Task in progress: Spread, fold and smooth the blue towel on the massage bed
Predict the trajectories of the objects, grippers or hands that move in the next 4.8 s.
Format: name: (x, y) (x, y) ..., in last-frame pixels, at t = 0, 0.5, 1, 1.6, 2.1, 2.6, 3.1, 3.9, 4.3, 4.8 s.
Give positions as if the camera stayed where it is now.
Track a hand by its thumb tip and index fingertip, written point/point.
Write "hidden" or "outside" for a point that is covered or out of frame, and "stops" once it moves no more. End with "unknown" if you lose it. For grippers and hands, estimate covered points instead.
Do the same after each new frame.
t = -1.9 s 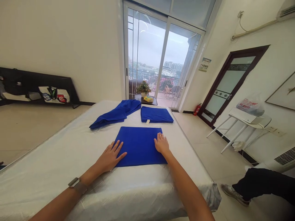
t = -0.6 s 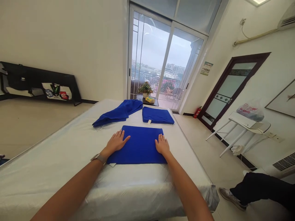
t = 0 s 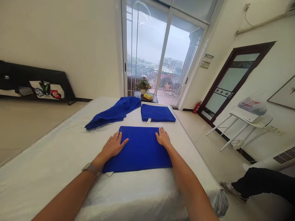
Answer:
left hand: (127, 140)/(121, 132) (130, 138)/(124, 130) (161, 135)/(160, 131) (136, 131)/(130, 125) (135, 131)/(130, 125) (160, 133)/(161, 129) (138, 131)/(133, 126) (146, 131)/(141, 126) (151, 140)/(149, 134) (130, 143)/(125, 134)
right hand: (156, 132)/(160, 128) (157, 132)/(160, 127) (158, 134)/(159, 128) (156, 131)/(159, 127) (155, 131)/(159, 127) (156, 133)/(158, 127) (156, 131)/(159, 127) (156, 136)/(159, 131) (157, 136)/(159, 131) (158, 141)/(161, 135)

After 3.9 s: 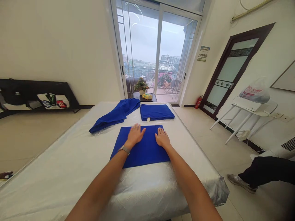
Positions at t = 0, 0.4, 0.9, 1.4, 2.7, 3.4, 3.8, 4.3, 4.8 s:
left hand: (145, 130)/(140, 125) (151, 138)/(149, 132) (131, 142)/(126, 135) (160, 147)/(160, 139) (159, 153)/(159, 143) (121, 166)/(121, 151) (120, 169)/(118, 166) (120, 167)/(118, 166) (122, 172)/(119, 166)
right hand: (156, 133)/(158, 128) (157, 133)/(159, 128) (158, 138)/(160, 132) (159, 144)/(160, 137) (159, 155)/(162, 146) (160, 154)/(162, 145) (160, 154)/(162, 145) (161, 159)/(159, 157) (160, 160)/(160, 161)

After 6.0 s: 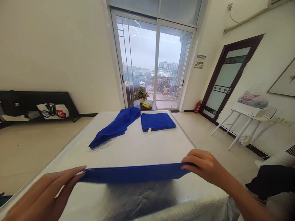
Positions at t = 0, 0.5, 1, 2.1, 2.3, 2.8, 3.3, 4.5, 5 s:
blue towel: (135, 174) (156, 158) (157, 108) (157, 120) stops
blue towel: (114, 128) (114, 128) (114, 128) (114, 128) (114, 128) (111, 128) (109, 117) hidden (98, 137)
left hand: (79, 182)/(84, 167) (133, 124)/(131, 127) unknown
right hand: (184, 166)/(181, 165) (178, 127)/(178, 128) (172, 108)/(171, 107) (172, 127)/(171, 126) (172, 127)/(171, 126) (173, 127)/(174, 126) (174, 127)/(175, 126) (99, 144)/(97, 138) (128, 148)/(126, 152)

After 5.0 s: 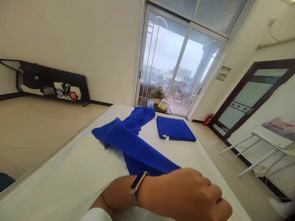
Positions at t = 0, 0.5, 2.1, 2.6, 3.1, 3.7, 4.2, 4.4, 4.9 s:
blue towel: (135, 150) (146, 184) outside outside outside (155, 199) (152, 197) (152, 195) (149, 191)
left hand: (222, 215)/(212, 209) outside (135, 189)/(132, 183) (104, 187)/(106, 168) unknown
right hand: (152, 163)/(148, 166) outside outside unknown

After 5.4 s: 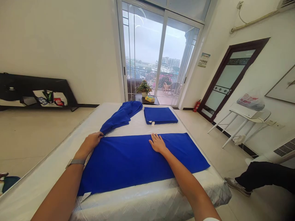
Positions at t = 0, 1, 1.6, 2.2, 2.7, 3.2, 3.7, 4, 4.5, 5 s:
left hand: (101, 137)/(104, 135) (100, 135)/(99, 136) (95, 135)/(94, 138) (130, 139)/(131, 137) (146, 142)/(145, 135) (113, 141)/(112, 135) (104, 139)/(101, 134) (99, 138)/(93, 134) (146, 141)/(144, 135) (110, 140)/(104, 135)
right hand: (149, 140)/(151, 135) (181, 137)/(183, 134) (175, 136)/(179, 132) (162, 136)/(162, 131) (146, 141)/(147, 135) (173, 137)/(176, 133) (177, 136)/(181, 133) stops

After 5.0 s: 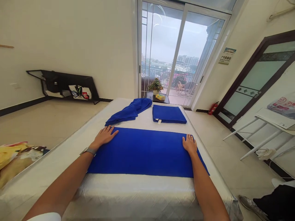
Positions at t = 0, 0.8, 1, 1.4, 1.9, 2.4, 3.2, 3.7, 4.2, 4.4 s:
left hand: (118, 131)/(114, 126) (115, 132)/(111, 127) (115, 132)/(112, 127) (113, 134)/(113, 128) (144, 135)/(141, 130) (128, 135)/(124, 129) (115, 133)/(109, 128) (114, 134)/(109, 128) (134, 141)/(131, 133) (148, 151)/(148, 140)

